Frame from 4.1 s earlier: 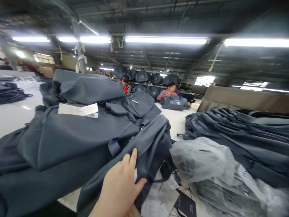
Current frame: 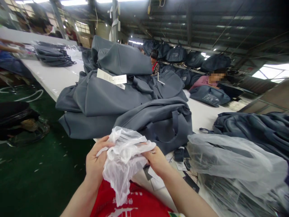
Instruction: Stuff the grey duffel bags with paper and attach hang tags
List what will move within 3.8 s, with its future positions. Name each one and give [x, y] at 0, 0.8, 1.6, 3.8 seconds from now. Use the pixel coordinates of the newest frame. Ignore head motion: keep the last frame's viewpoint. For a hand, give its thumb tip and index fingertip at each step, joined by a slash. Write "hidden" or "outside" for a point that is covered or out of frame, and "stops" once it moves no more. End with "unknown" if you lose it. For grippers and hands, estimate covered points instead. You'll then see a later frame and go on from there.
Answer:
crumpled white tissue: [125, 158] [146, 166] [142, 161] hidden
left hand: [108, 149]/[110, 144] [134, 154]/[133, 138] [134, 162]/[136, 164] unknown
right hand: [140, 151]/[137, 148] [150, 133]/[151, 141] [171, 163]/[164, 154] unknown

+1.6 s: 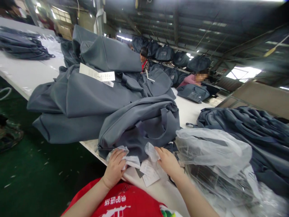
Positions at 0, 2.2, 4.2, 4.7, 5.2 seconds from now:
grey duffel bag: [140, 127] hidden [140, 131] [140, 131] [144, 138]
crumpled white tissue: [133, 159] hidden [129, 182] [113, 165] [121, 155]
folded grey shoulder strap: hidden hidden hidden [206, 152] [102, 104]

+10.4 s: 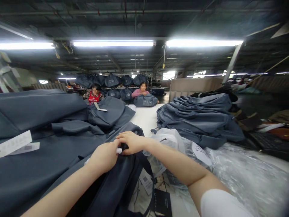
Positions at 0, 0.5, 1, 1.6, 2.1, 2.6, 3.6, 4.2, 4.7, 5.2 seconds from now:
grey duffel bag: [117, 172] [92, 189] [90, 184] stops
crumpled white tissue: [119, 151] hidden hidden outside outside [137, 199] outside outside outside [128, 211]
bunch of black and white hang tags: [160, 202] [160, 202] [160, 203] [159, 205] [151, 194] [139, 172] [130, 200] [131, 196] [131, 191] [127, 193]
right hand: [122, 154]/[117, 146] [114, 134]/[115, 133] [105, 214]/outside [158, 187]/[157, 187] [145, 179]/[148, 182] [140, 170]/[143, 175] [137, 215]/[142, 213] [140, 193]/[139, 194] [134, 198]/[139, 207] [131, 198]/[133, 209]

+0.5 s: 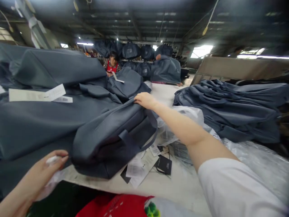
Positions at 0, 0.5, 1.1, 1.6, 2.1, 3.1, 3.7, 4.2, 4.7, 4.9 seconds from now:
crumpled white tissue: hidden hidden [118, 191] [136, 168] [149, 155] [134, 168] [135, 166] [141, 163] [141, 159] [136, 158]
bunch of black and white hang tags: [163, 164] [163, 164] [163, 165] [162, 155] [154, 137] [144, 154] [144, 152] [144, 149] [141, 149] [143, 151]
right hand: [133, 103]/[134, 102] [133, 154]/[139, 162] [164, 154]/[164, 153] [159, 144]/[161, 147] [160, 135]/[161, 139] [149, 164]/[153, 164] [153, 151]/[152, 152] [147, 153]/[151, 160] [145, 152]/[146, 160] [145, 153]/[146, 157]

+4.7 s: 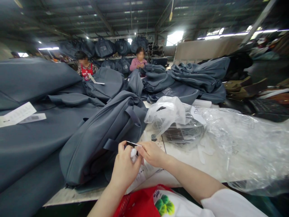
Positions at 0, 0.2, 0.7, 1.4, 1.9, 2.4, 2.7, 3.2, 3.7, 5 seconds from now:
grey duffel bag: [104, 136] [104, 136] [104, 136] [104, 136] [108, 139] stops
crumpled white tissue: [134, 155] [128, 155] [126, 164] [121, 205] [70, 201] [87, 163] [72, 173] [80, 162] hidden [85, 177]
bunch of black and white hang tags: [133, 145] [136, 146] [136, 158] [131, 193] [86, 176] [90, 145] [79, 156] [97, 159] [98, 152] [116, 149]
left hand: [138, 154]/[136, 151] [133, 151]/[132, 144] [129, 149]/[128, 153] [130, 184]/[132, 191] [77, 167]/[84, 171] [86, 143]/[91, 148] [105, 144]/[98, 138] [92, 133]/[92, 138] unknown
right hand: [136, 147]/[138, 154] [137, 148]/[138, 151] [137, 164]/[130, 153] [125, 146]/[125, 151] [116, 135]/[113, 132] [93, 140]/[93, 143] [94, 127]/[99, 128] [112, 135]/[118, 139] [116, 199]/[94, 168] [114, 203]/[98, 179]

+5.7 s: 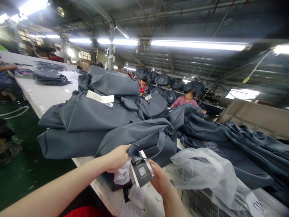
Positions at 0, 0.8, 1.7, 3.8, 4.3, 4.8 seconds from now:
grey duffel bag: [138, 148] [138, 148] [138, 148] [113, 134] [92, 35] [107, 72]
crumpled white tissue: [122, 174] [119, 149] [120, 191] hidden hidden [85, 192]
bunch of black and white hang tags: [141, 171] [138, 160] [138, 165] [122, 149] [124, 33] [112, 61]
left hand: [133, 152]/[140, 152] [129, 134]/[129, 138] [119, 193]/[123, 185] unknown
right hand: [150, 165]/[143, 164] [142, 159]/[140, 157] [109, 203]/[104, 215] [138, 97]/[140, 98] [116, 48]/[119, 58] [95, 179]/[95, 174]

